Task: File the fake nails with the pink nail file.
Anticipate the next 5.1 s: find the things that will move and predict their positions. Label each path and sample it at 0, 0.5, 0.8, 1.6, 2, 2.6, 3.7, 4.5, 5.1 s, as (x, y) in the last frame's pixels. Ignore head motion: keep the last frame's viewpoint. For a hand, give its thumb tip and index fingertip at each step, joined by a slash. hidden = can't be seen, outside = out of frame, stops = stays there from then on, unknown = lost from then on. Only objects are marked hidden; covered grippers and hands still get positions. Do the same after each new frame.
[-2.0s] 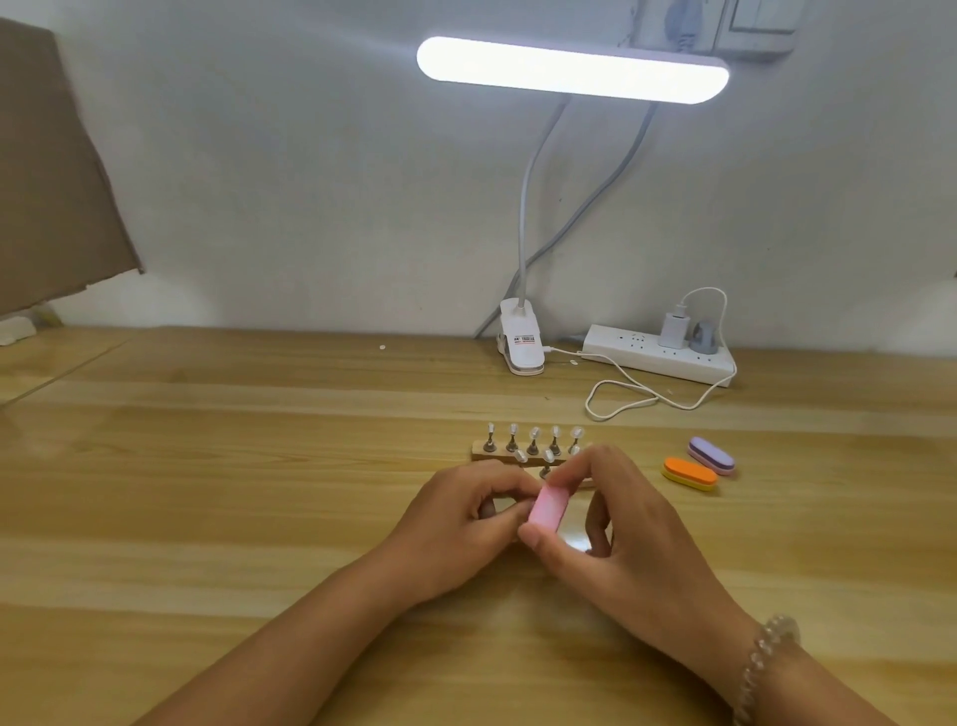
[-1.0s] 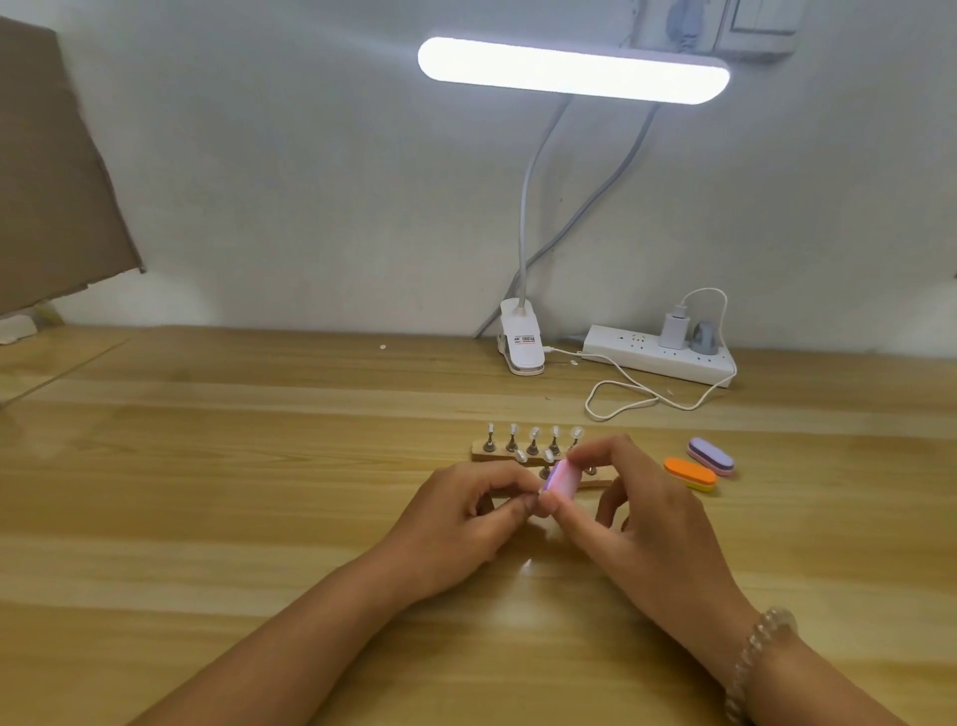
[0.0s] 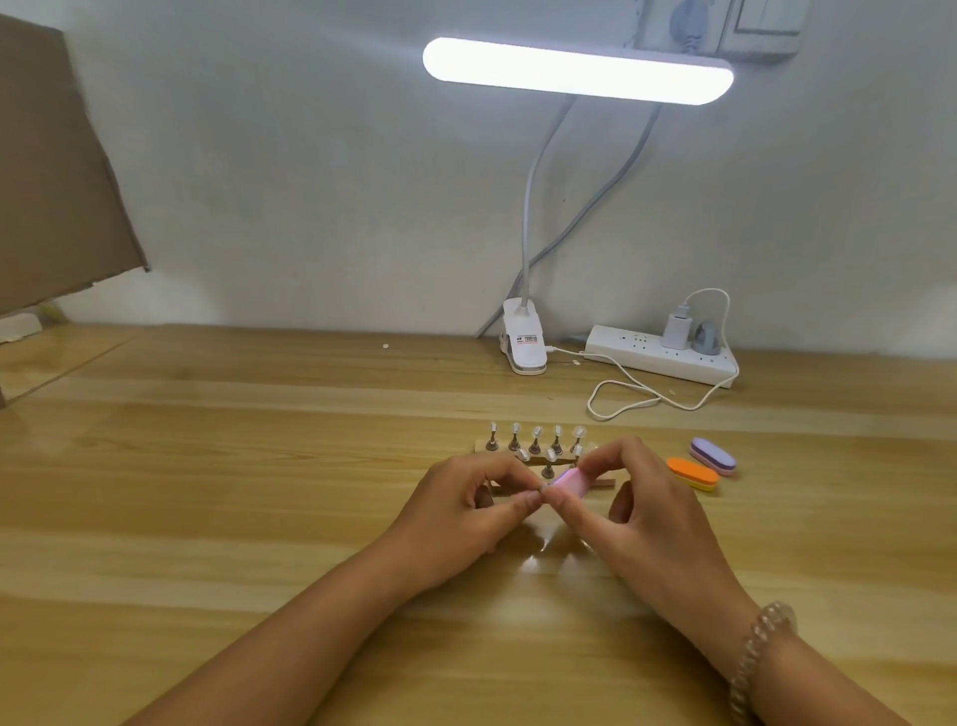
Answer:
pink nail file block: (570, 485) (546, 520) (558, 497) (558, 485) (551, 497) (561, 483) (562, 484) (550, 496) (595, 456)
right hand: (547, 500)/(579, 475) (518, 545)/(555, 499) (533, 519)/(568, 483) (545, 499)/(563, 470) (526, 523)/(554, 479) (537, 504)/(563, 461) (543, 502)/(559, 467) (529, 519)/(557, 478) (581, 464)/(593, 451)

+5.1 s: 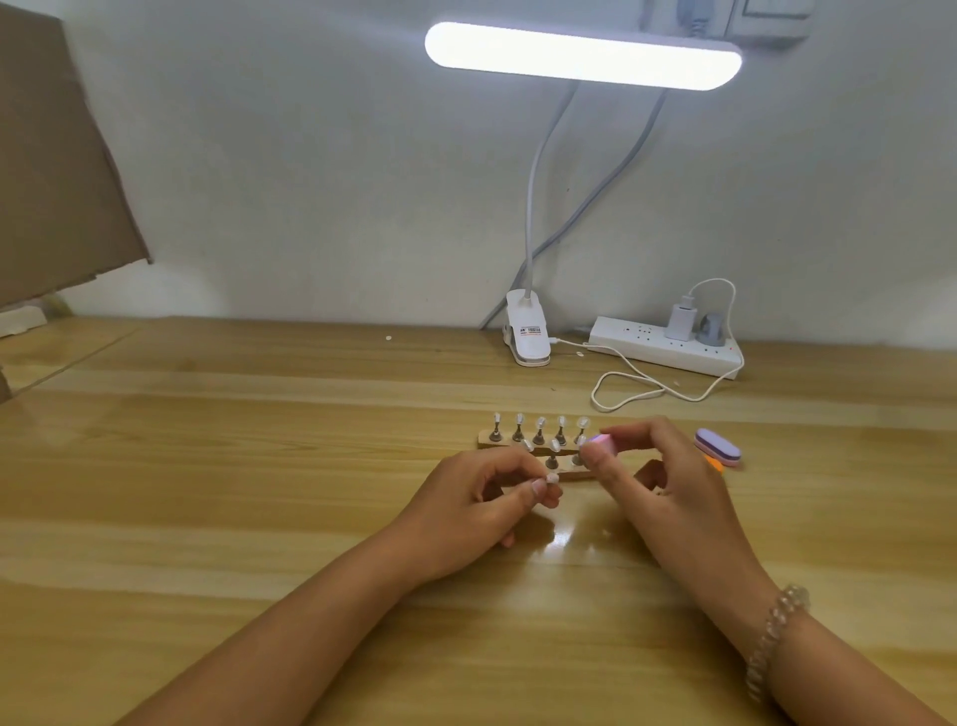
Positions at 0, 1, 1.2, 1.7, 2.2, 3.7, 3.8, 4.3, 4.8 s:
pink nail file block: (600, 446) (603, 450) (559, 484) (568, 481) (559, 490) (576, 459) (592, 447) (563, 471) (556, 484)
right hand: (586, 454)/(597, 441) (582, 462)/(605, 431) (534, 512)/(566, 460) (544, 509)/(570, 466) (538, 518)/(564, 478) (567, 477)/(576, 455) (580, 459)/(591, 441) (552, 491)/(567, 459) (535, 509)/(565, 472)

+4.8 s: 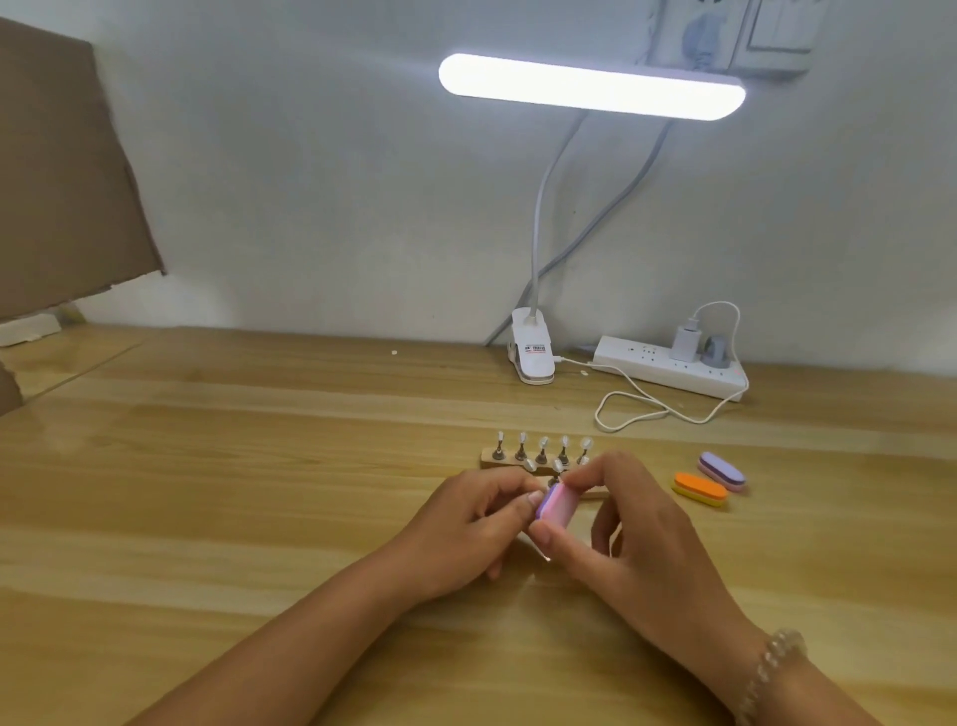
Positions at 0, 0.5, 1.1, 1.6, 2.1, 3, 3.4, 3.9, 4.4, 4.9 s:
pink nail file block: (558, 506) (576, 486) (566, 493) (556, 505) (564, 491) (559, 514) (574, 497) (572, 499) (588, 488) (568, 499)
left hand: (536, 492)/(548, 520) (543, 494)/(559, 520) (540, 493)/(552, 519) (536, 492)/(545, 514) (538, 490)/(548, 517) (542, 510)/(561, 519) (541, 502)/(553, 508) (546, 508)/(560, 508) stops
right hand: (537, 531)/(567, 494) (554, 506)/(584, 480) (546, 512)/(575, 479) (541, 529)/(557, 485) (543, 510)/(566, 476) (537, 535)/(561, 502) (546, 513)/(585, 494) (547, 520)/(582, 489) (560, 499)/(596, 484) (545, 515)/(578, 490)

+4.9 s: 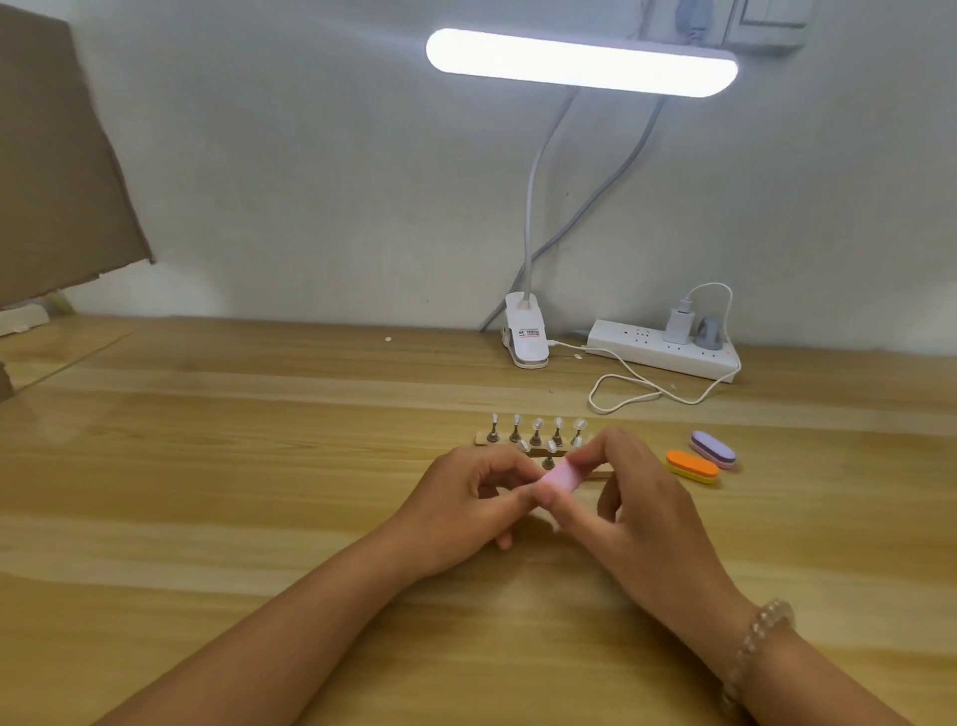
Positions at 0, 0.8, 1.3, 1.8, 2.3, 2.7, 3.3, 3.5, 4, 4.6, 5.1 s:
pink nail file block: (561, 477) (551, 495) (555, 497) (552, 500) (588, 455) (565, 465) (568, 463) (550, 481) (566, 464) (561, 476) (552, 485)
right hand: (537, 493)/(571, 469) (533, 526)/(536, 476) (544, 530)/(540, 465) (541, 532)/(535, 469) (575, 482)/(578, 422) (561, 484)/(554, 436) (557, 484)/(558, 430) (540, 496)/(539, 437) (557, 479)/(555, 433) (542, 493)/(553, 457) (537, 506)/(540, 453)

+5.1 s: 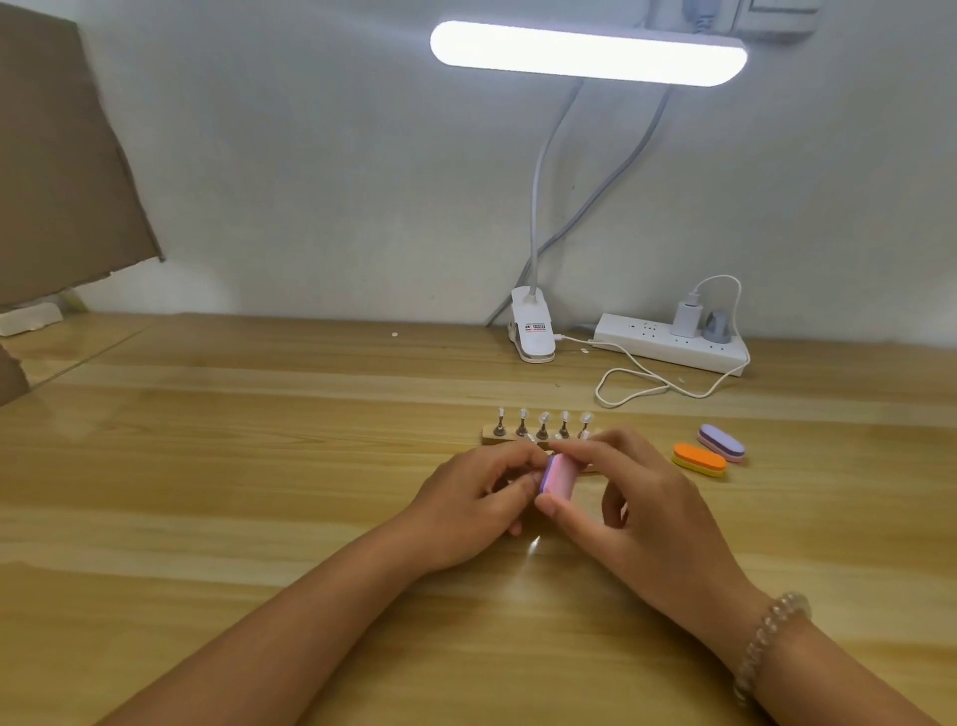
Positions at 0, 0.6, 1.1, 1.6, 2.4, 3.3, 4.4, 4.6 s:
pink nail file block: (559, 477) (560, 471) (568, 462) (556, 469) (561, 482) (570, 456) (559, 470) (563, 458)
right hand: (544, 498)/(547, 446) (547, 493)/(546, 442) (554, 486)/(554, 433) (543, 495)/(540, 440) (537, 496)/(569, 473) (560, 473)/(575, 450) (547, 496)/(555, 452) (554, 484)/(561, 445)

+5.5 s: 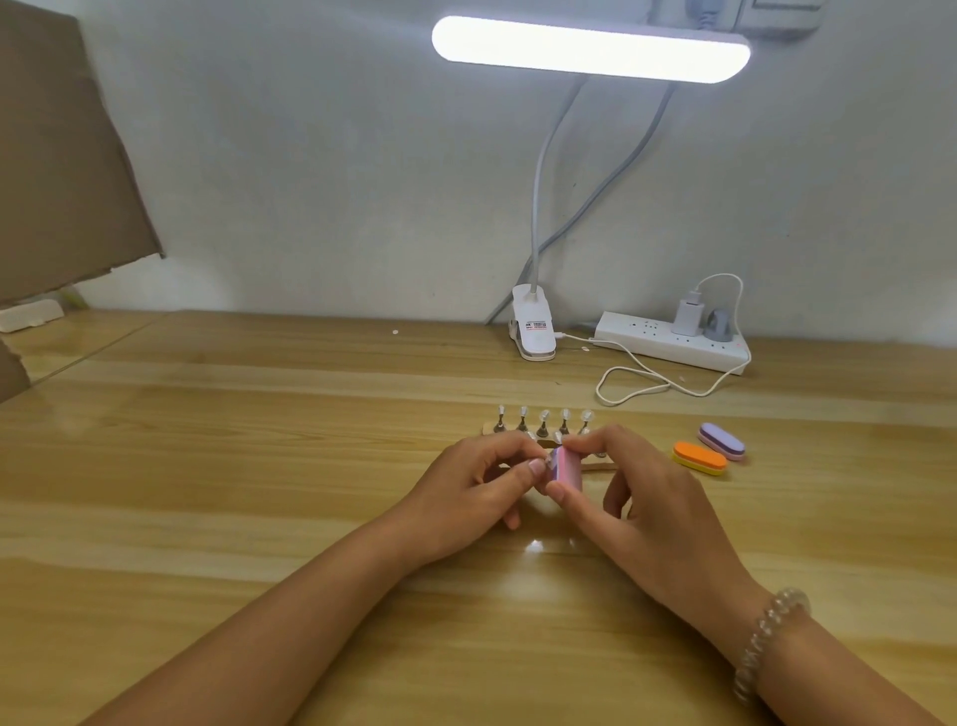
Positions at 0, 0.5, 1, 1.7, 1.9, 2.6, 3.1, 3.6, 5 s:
pink nail file block: (565, 467) (570, 460) (589, 490) (605, 496) stops
left hand: (538, 463)/(546, 478) (541, 464)/(550, 478) (538, 463)/(550, 477) (532, 461)/(536, 464) (535, 465)/(538, 470) (538, 476)/(543, 482) (536, 470)/(546, 477) (548, 479)/(556, 483) (542, 478)/(554, 479)
right hand: (552, 494)/(563, 454) (558, 485)/(567, 449) (575, 501)/(575, 479) (571, 500)/(569, 498) (571, 499)/(574, 501) (558, 492)/(561, 491) (559, 486)/(559, 487) (557, 479)/(556, 476) (555, 486)/(560, 488)

